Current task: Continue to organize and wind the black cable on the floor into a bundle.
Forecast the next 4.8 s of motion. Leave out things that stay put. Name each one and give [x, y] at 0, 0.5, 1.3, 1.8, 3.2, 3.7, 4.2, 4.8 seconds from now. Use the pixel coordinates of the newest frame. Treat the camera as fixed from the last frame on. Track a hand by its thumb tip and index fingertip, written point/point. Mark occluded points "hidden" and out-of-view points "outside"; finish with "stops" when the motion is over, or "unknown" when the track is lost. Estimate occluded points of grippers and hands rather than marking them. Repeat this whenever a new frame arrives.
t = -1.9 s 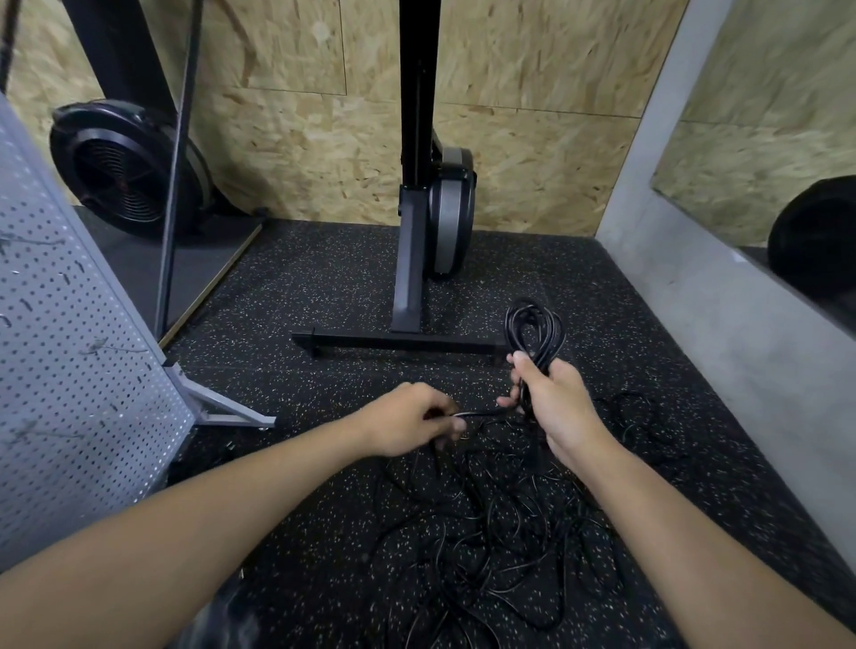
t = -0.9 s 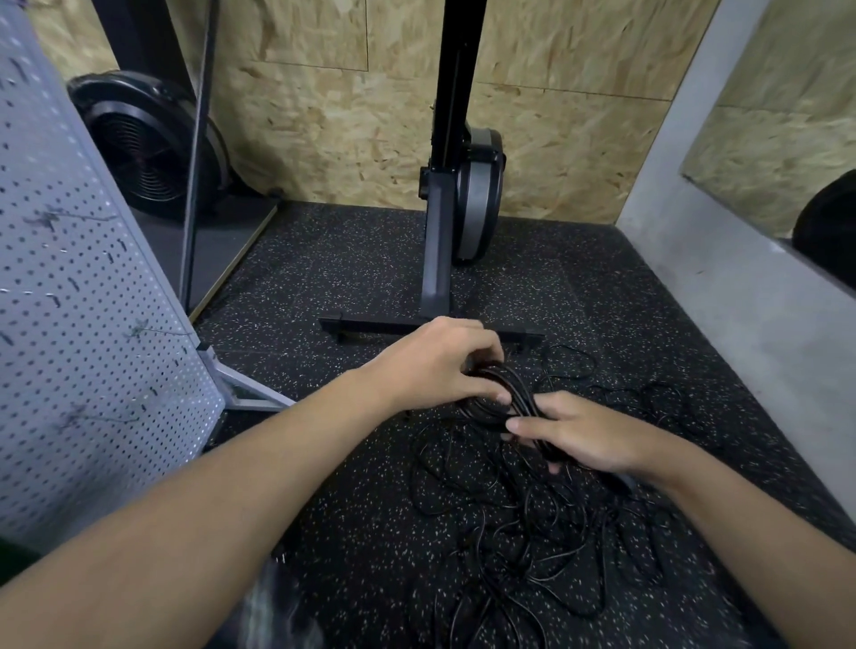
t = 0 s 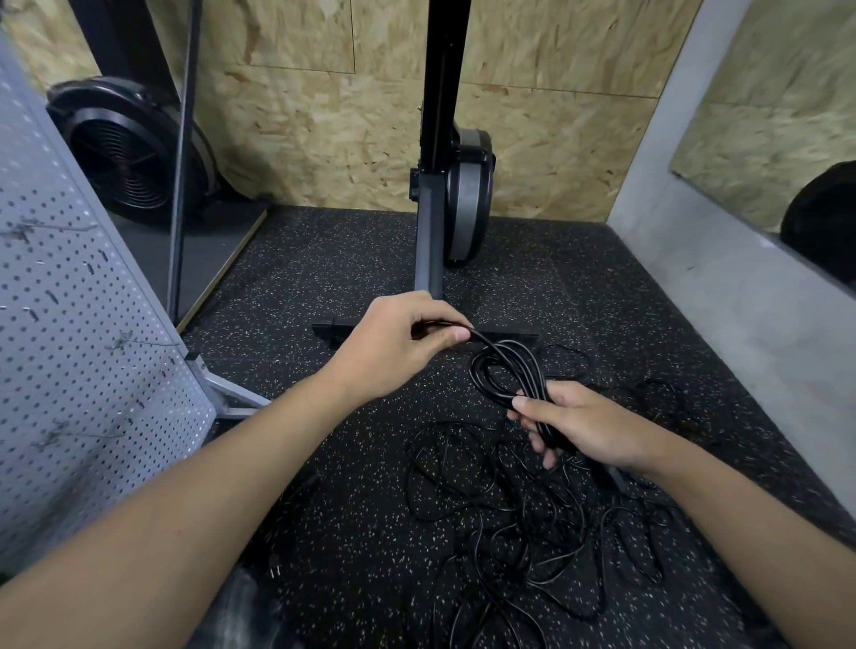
black power cable: [524, 381] [464, 446] [522, 361] [524, 408] [524, 351] [521, 353] [522, 360] [491, 368]
left hand: [462, 336]/[468, 328] [508, 350]/[508, 345] [509, 401]/[481, 427] [516, 425]/[501, 413] [475, 397]/[476, 395] [493, 342]/[498, 342] [520, 353]/[482, 337] [478, 340]/[479, 350]
right hand: [511, 401]/[510, 421] [465, 470]/[478, 482] [521, 371]/[538, 361] [510, 420]/[498, 407] [520, 377]/[532, 337] [508, 385]/[523, 351] [494, 397]/[522, 365] [473, 407]/[494, 376]

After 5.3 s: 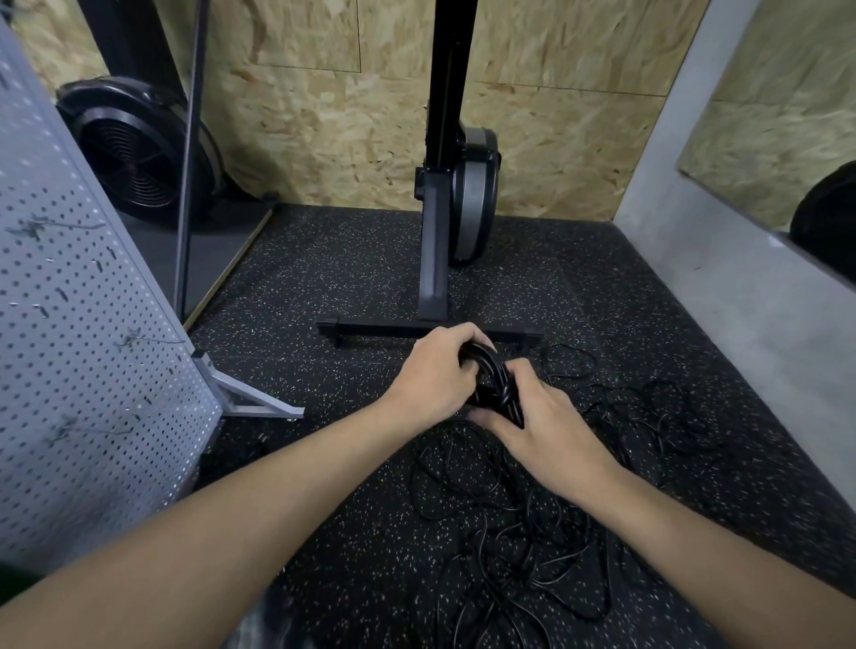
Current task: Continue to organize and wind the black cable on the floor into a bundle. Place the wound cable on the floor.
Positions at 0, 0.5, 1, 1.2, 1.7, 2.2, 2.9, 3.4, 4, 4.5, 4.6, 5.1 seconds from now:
black power cable: [498, 383] [501, 381] [511, 381] [507, 379] [474, 399] [434, 412] [380, 414] [245, 430] [247, 471] [262, 466] hidden hidden
left hand: [464, 359]/[491, 353] [490, 360]/[485, 352] [491, 377]/[495, 370] [485, 377]/[496, 370] [438, 414]/[462, 385] [351, 391]/[404, 380] [352, 434]/[382, 381] [236, 463]/[226, 439] [279, 499]/[242, 480] [293, 485]/[250, 458] [298, 463]/[261, 440] [414, 438]/[401, 420]
right hand: [468, 409]/[492, 384] [480, 396]/[498, 383] [489, 400]/[510, 392] [491, 391]/[509, 391] [461, 427]/[460, 406] [422, 443]/[430, 410] [393, 462]/[389, 396] [366, 478]/[360, 407] [366, 492]/[363, 452] [362, 470]/[363, 431] [364, 462]/[365, 422] [471, 461]/[471, 431]

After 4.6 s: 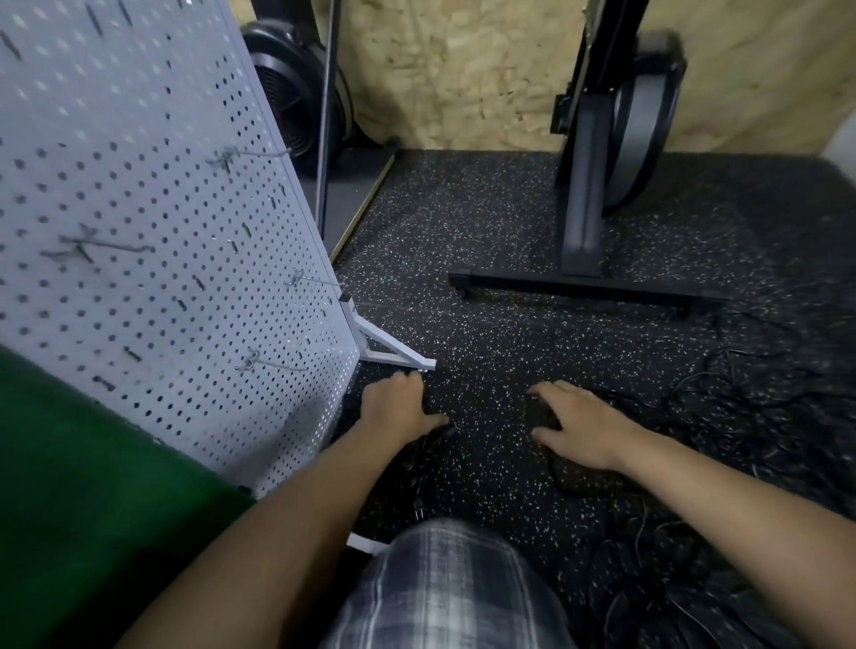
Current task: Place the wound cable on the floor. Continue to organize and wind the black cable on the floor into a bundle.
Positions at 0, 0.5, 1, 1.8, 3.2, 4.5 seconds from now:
black power cable: [682, 549] [682, 549] [682, 549] [682, 549] [652, 644] outside
left hand: [452, 417]/[412, 388] [605, 412]/[581, 388] [612, 597]/[590, 569] outside/[583, 577] outside [805, 228]/[850, 251]
right hand: [529, 428]/[526, 384] [679, 450]/[672, 411] [732, 609]/[722, 588] outside [670, 608]/[660, 626] outside

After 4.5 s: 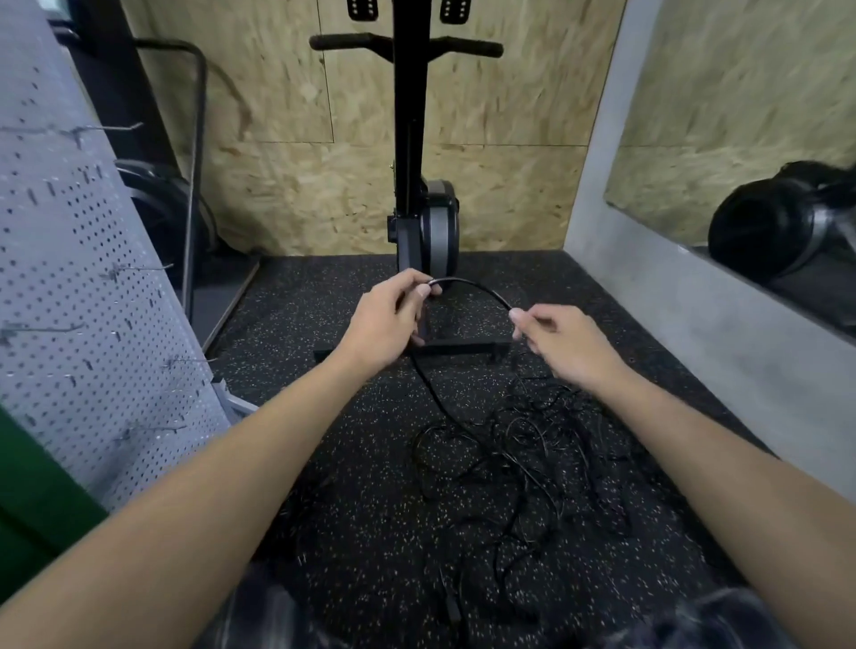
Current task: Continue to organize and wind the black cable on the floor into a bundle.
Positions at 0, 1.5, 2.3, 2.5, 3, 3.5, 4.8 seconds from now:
black power cable: [475, 285] [486, 298] [515, 290] [520, 271] [489, 303] [475, 331] [473, 321]
left hand: [420, 288]/[437, 295] [469, 392]/[478, 381] [478, 379]/[468, 383] [477, 400]/[463, 396] [474, 330]/[459, 330] [468, 334]/[467, 298] [424, 311]/[435, 314]
right hand: [517, 307]/[516, 335] [475, 310]/[469, 326] [507, 299]/[496, 315] [515, 282]/[504, 299] [493, 311]/[482, 328] [466, 353]/[485, 381] [475, 345]/[466, 356]

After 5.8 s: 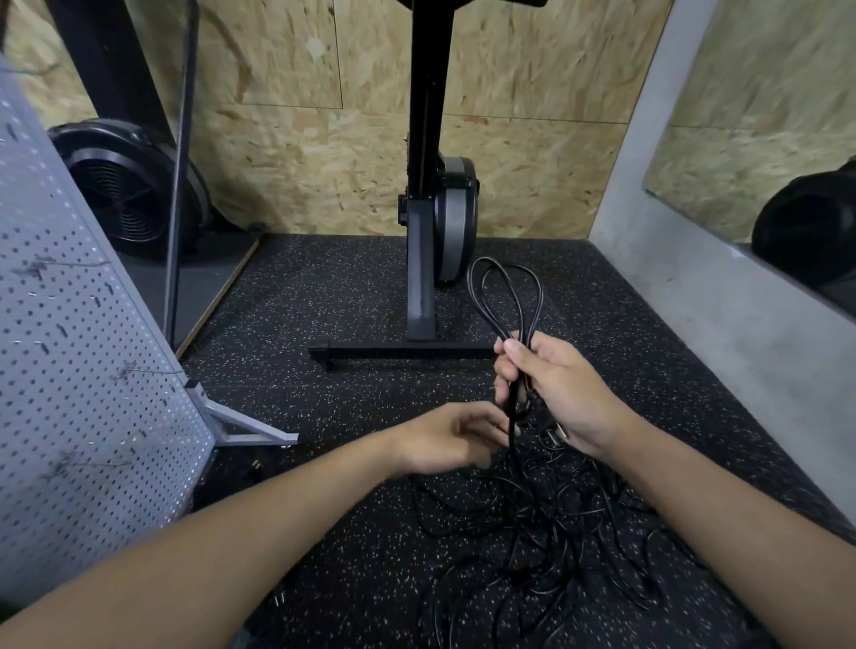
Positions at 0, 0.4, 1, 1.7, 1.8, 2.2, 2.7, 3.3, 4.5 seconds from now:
black power cable: [519, 332] [556, 287] [496, 354] [517, 352] [518, 349] [509, 336] [514, 339] [543, 306] [503, 365]
left hand: [482, 456]/[508, 435] [497, 442]/[488, 445] [483, 368]/[472, 359] [469, 400]/[469, 395] [462, 380]/[457, 388] [448, 303]/[461, 315] [454, 386]/[474, 375] [502, 437]/[502, 452] [478, 366]/[472, 366]
right hand: [507, 343]/[494, 356] [545, 302]/[527, 313] [479, 378]/[488, 397] [514, 361]/[522, 395] [514, 358]/[523, 392] [494, 354]/[485, 359] [495, 350]/[500, 381] [526, 313]/[526, 341] [513, 376]/[508, 399]

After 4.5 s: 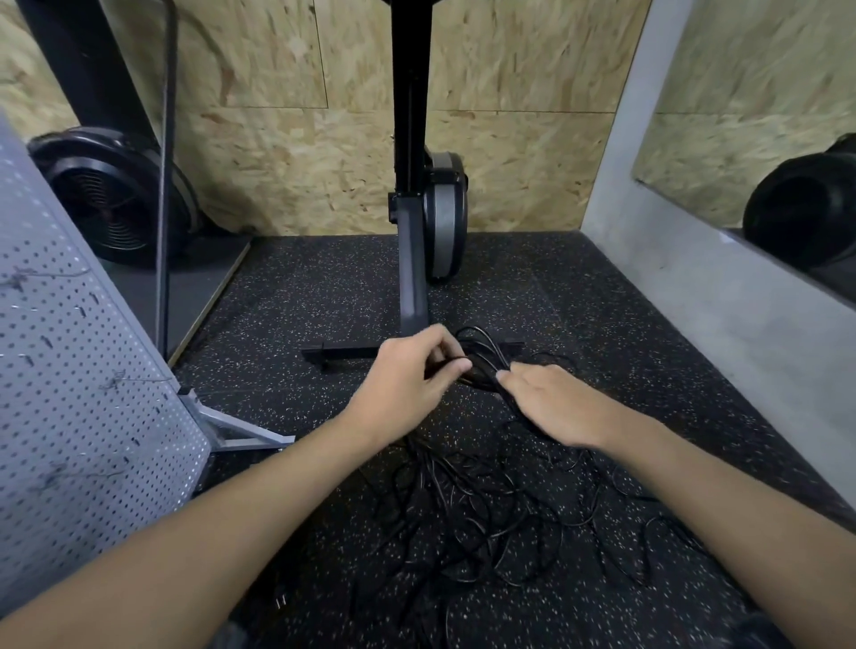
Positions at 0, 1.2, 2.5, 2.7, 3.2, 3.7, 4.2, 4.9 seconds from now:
black power cable: [490, 359] [524, 328] [489, 359] [503, 343] [536, 336] [492, 359] [502, 348] [524, 328]
left hand: [465, 361]/[458, 362] [456, 439]/[455, 458] [474, 364]/[450, 374] [468, 386]/[472, 397] [473, 422]/[466, 432] [474, 360]/[466, 355] [458, 351]/[431, 349] [453, 361]/[459, 376]
right hand: [500, 369]/[497, 392] [518, 333]/[512, 367] [470, 384]/[470, 400] [484, 352]/[484, 371] [533, 353]/[544, 367] [481, 395]/[482, 391] [495, 368]/[496, 381] [512, 344]/[514, 361]

